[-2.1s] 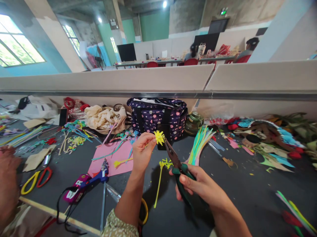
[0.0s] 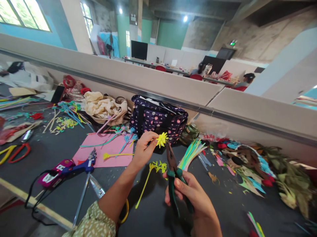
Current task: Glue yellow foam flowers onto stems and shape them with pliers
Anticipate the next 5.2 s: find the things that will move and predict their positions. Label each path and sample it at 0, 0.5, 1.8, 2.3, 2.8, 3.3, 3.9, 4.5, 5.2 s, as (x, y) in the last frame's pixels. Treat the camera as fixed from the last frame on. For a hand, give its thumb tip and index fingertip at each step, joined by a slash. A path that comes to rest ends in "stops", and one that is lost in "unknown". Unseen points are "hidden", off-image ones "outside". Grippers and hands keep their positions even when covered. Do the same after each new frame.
right hand: (175, 179)/(166, 176) (174, 179)/(165, 176) (172, 178)/(166, 176) (172, 177)/(168, 177) (171, 176)/(169, 180) (172, 182)/(165, 177) (175, 182)/(165, 177) (177, 184)/(165, 179) (177, 187)/(165, 181)

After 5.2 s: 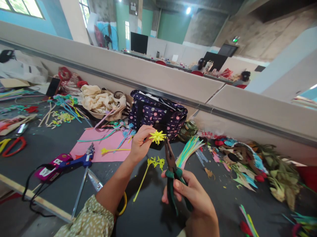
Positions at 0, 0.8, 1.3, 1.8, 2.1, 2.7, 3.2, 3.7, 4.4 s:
right hand: (175, 181)/(163, 176) (172, 181)/(162, 176) (168, 176)/(165, 175) (168, 173)/(166, 173) (167, 177)/(163, 173) (171, 178)/(162, 173) (169, 178)/(162, 176) (166, 174)/(165, 178) (175, 178)/(165, 173)

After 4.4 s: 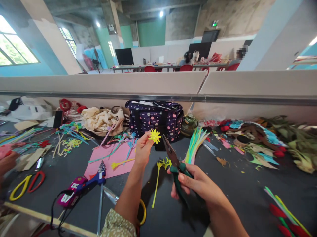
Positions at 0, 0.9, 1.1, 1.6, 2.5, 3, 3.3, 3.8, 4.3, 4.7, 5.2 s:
right hand: (178, 175)/(170, 172) (175, 175)/(167, 174) (175, 175)/(167, 173) (173, 173)/(172, 176) (170, 170)/(172, 175) (174, 176)/(171, 177) (173, 177)/(166, 175) (172, 176)/(166, 176) (171, 176)/(169, 178) (175, 177)/(170, 175) (174, 177)/(167, 174)

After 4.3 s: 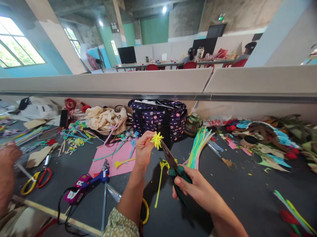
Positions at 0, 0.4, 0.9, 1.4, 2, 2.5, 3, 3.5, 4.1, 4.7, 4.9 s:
right hand: (174, 177)/(173, 179) (179, 178)/(173, 176) (177, 179)/(170, 175) (179, 180)/(170, 177) (176, 176)/(177, 180) (174, 172)/(175, 176) (177, 176)/(176, 179) (175, 174)/(177, 178) (174, 172)/(174, 173) (176, 176)/(177, 179) (175, 175)/(177, 178)

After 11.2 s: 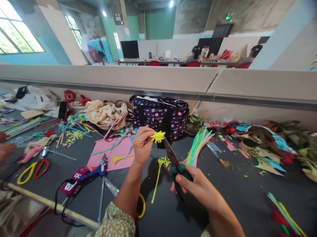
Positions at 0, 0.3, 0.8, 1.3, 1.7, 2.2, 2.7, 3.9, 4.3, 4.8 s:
yellow craft flower: (159, 136) (155, 131) (156, 132) (157, 132) (158, 135) (159, 136) (160, 137) (160, 138) (159, 137) (157, 134)
right hand: (175, 175)/(174, 177) (176, 177)/(173, 177) (178, 177)/(169, 172) (176, 177)/(168, 173) (178, 176)/(170, 173) (179, 176)/(169, 172) (179, 177)/(170, 173) (177, 176)/(175, 178) stops

